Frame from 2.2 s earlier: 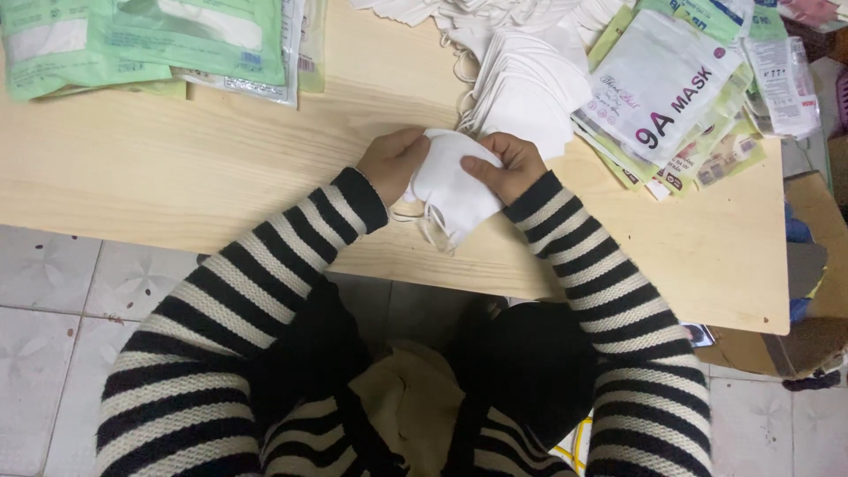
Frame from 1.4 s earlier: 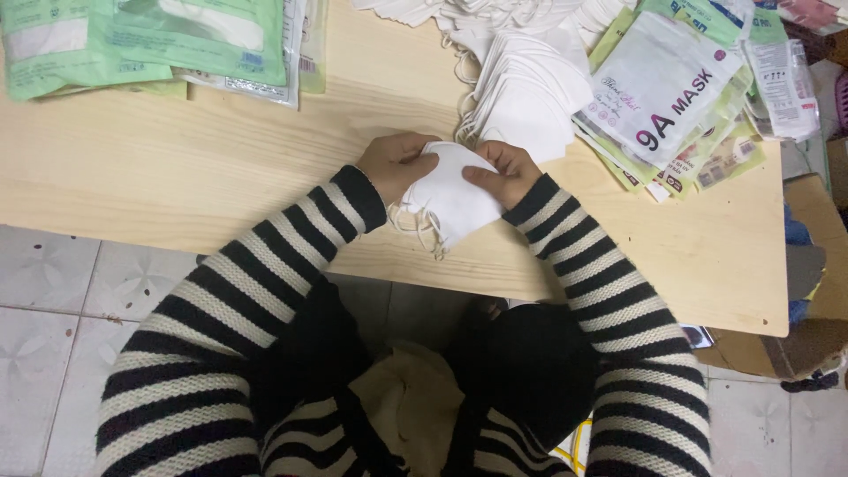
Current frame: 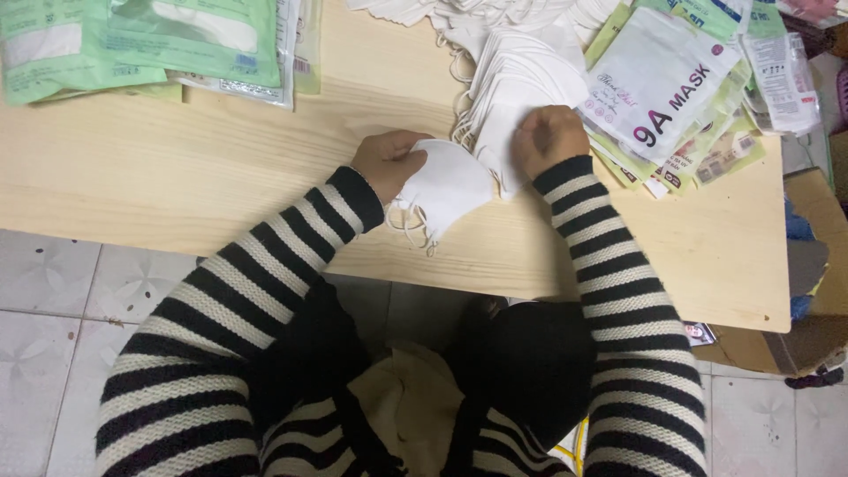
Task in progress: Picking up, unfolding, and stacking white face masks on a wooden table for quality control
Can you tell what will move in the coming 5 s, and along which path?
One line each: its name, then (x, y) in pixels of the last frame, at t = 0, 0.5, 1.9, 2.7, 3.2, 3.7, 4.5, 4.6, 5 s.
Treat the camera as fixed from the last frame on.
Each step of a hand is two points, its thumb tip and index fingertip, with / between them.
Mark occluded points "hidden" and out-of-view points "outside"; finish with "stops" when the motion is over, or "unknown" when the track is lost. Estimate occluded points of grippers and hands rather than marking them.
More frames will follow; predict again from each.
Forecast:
white face mask: hidden hidden (516, 107) (516, 123) (471, 178) (459, 183) (468, 182) (460, 183) (453, 180)
right hand: (522, 132)/(524, 128) (533, 116)/(541, 113) (501, 118)/(506, 106) (554, 102)/(555, 104) (484, 146)/(495, 124) (469, 153)/(472, 140) (479, 146)/(480, 136) (472, 150)/(472, 142) (468, 148)/(468, 143)

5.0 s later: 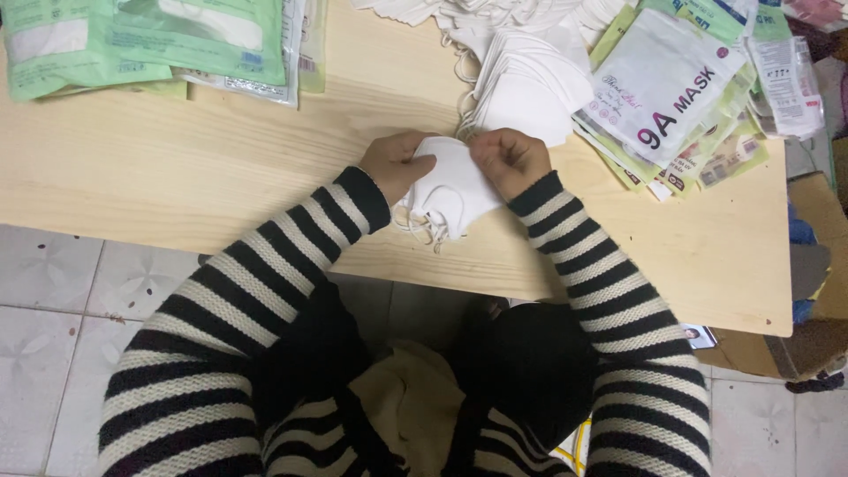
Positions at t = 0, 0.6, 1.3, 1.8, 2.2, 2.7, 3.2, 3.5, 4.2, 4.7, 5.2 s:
white face mask: (526, 110) (526, 110) (521, 113) (520, 122) (460, 176) hidden hidden hidden hidden hidden hidden
white face mask: hidden hidden hidden hidden (521, 109) (521, 109) (516, 112) (516, 112) (471, 170) hidden hidden
left hand: (433, 155)/(438, 131) (424, 154)/(443, 154) (426, 153)/(444, 156) (434, 141)/(440, 140) (448, 139)/(447, 142) (435, 142)/(436, 143) (434, 144)/(436, 154) (435, 143)/(435, 154) (424, 132)/(429, 145) (435, 146)/(425, 142) (439, 146)/(431, 145)
right hand: (472, 148)/(472, 144) (511, 133)/(542, 97) (520, 127)/(546, 94) (530, 114)/(551, 106) (463, 170)/(474, 156) (529, 122)/(551, 95) (546, 115)/(554, 110) (555, 101)/(561, 101) (489, 142)/(497, 141) (528, 114)/(533, 108) (532, 124)/(557, 97)

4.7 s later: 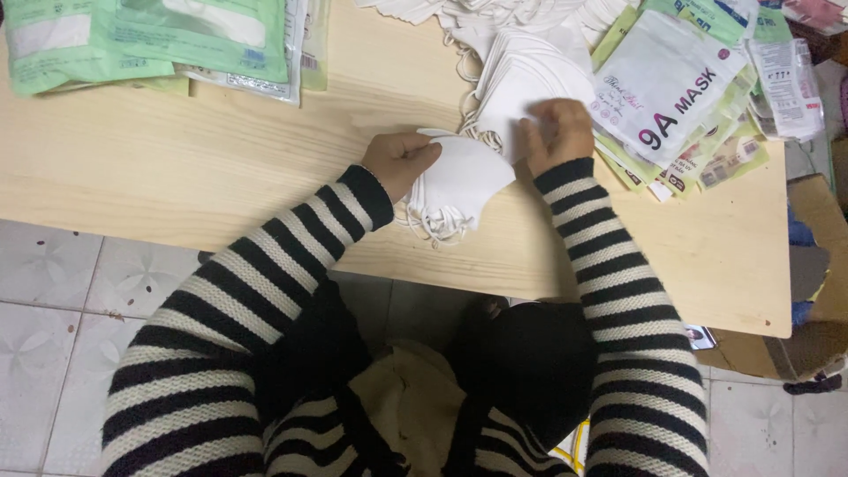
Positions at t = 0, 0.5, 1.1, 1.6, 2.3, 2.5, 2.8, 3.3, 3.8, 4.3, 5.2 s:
white face mask: (517, 103) (517, 103) (517, 109) (506, 117) (476, 171) (468, 174) hidden hidden hidden hidden hidden
white face mask: hidden hidden hidden hidden hidden hidden (521, 98) (515, 107) (512, 138) (470, 176) hidden
white face mask: hidden hidden hidden hidden hidden hidden hidden hidden hidden (523, 101) (510, 113)
left hand: (437, 148)/(426, 143) (440, 147)/(432, 146) (441, 147)/(437, 146) (440, 148)/(434, 143) (427, 136)/(430, 157) (428, 136)/(429, 157) (438, 143)/(431, 153) (434, 150)/(439, 143) (425, 152)/(443, 123) (437, 141)/(434, 139) (439, 142)/(437, 150)
right hand: (529, 116)/(535, 110) (533, 126)/(559, 99) (550, 121)/(563, 114) (541, 125)/(552, 119) (497, 159)/(501, 156) (485, 160)/(490, 160) (503, 136)/(505, 134) (529, 128)/(558, 98) (542, 116)/(552, 110) (488, 160)/(492, 156) (541, 111)/(555, 108)

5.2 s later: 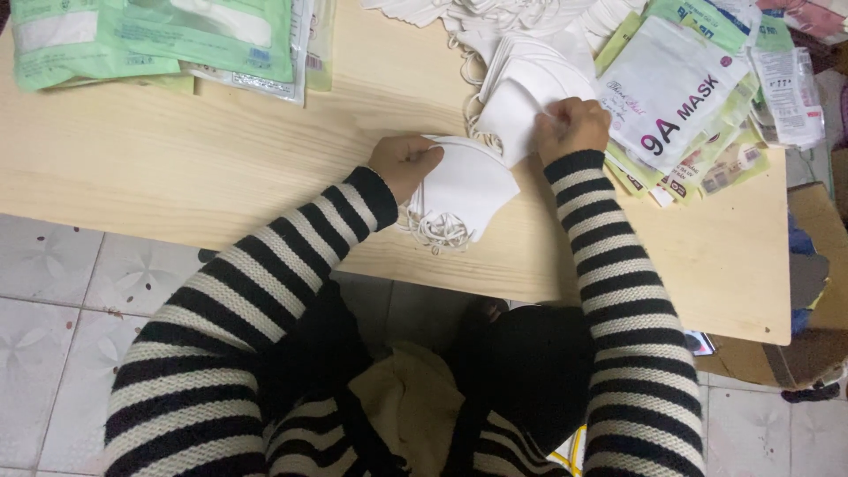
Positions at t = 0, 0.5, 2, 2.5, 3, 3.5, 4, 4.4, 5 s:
white face mask: (513, 118) (499, 159) hidden hidden hidden hidden hidden hidden hidden
white face mask: hidden hidden (519, 105) (535, 110) (479, 182) hidden hidden hidden hidden
white face mask: hidden hidden hidden hidden (527, 99) (527, 99) (519, 113) (545, 131) hidden
right hand: (543, 117)/(557, 114) (527, 131)/(532, 120) (550, 119)/(555, 72) (582, 85)/(578, 84) (490, 151)/(491, 147) (515, 127)/(519, 118) (536, 119)/(552, 106) (565, 111)/(565, 119) (567, 97)/(582, 83)

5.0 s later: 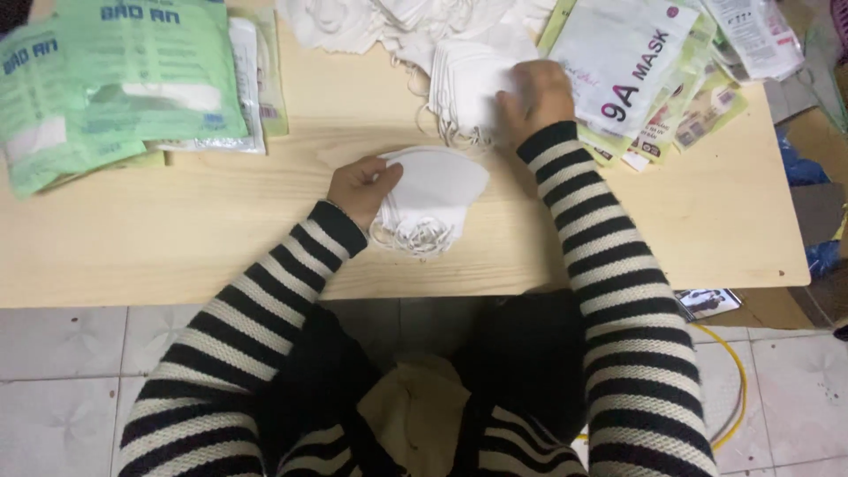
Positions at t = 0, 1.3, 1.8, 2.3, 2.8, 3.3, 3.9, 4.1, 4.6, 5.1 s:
small stack of white face masks: (429, 196) (237, 138) (208, 158) (192, 151) (359, 171) (407, 180) (399, 203) (396, 204) (392, 206) (398, 197)
white face mask: hidden (254, 6) (173, 46) (183, 117) (365, 162) (412, 175) hidden hidden hidden hidden
white face mask: hidden hidden hidden hidden hidden (467, 83) (462, 111) (468, 109) (414, 180) hidden
left hand: (399, 167)/(401, 175) (186, 128)/(176, 153) (162, 145)/(166, 155) (122, 152)/(131, 174) (307, 138)/(316, 142) (367, 149)/(379, 139) (367, 168)/(372, 166) (366, 170)/(369, 167) (354, 164)/(362, 161) (361, 164)/(365, 155)
right hand: (503, 88)/(515, 70) outside outside (215, 59)/(206, 59) (408, 129)/(405, 117) (455, 145)/(455, 138) (484, 122)/(503, 94) (503, 97)/(509, 97) (437, 156)/(447, 151) (449, 130)/(456, 132)

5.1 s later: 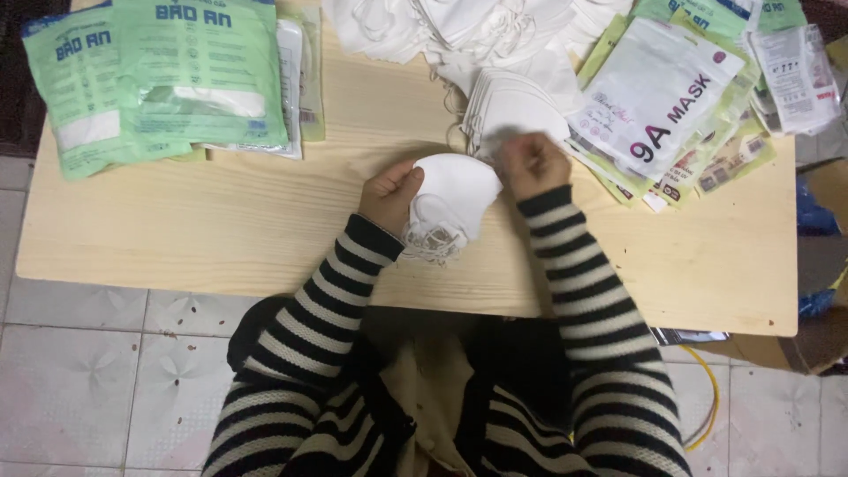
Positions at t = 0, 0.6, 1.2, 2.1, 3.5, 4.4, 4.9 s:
white face mask: (517, 114) (510, 127) (478, 187) hidden hidden hidden hidden
white face mask: hidden hidden (515, 111) (513, 114) (464, 196) hidden hidden
white face mask: hidden hidden hidden hidden (515, 106) (508, 120) (503, 124)
right hand: (505, 142)/(511, 144) (531, 140)/(552, 118) (503, 165)/(508, 155) (524, 137)/(556, 97) (485, 159)/(490, 159) (536, 132)/(547, 129) (544, 119)/(545, 117)

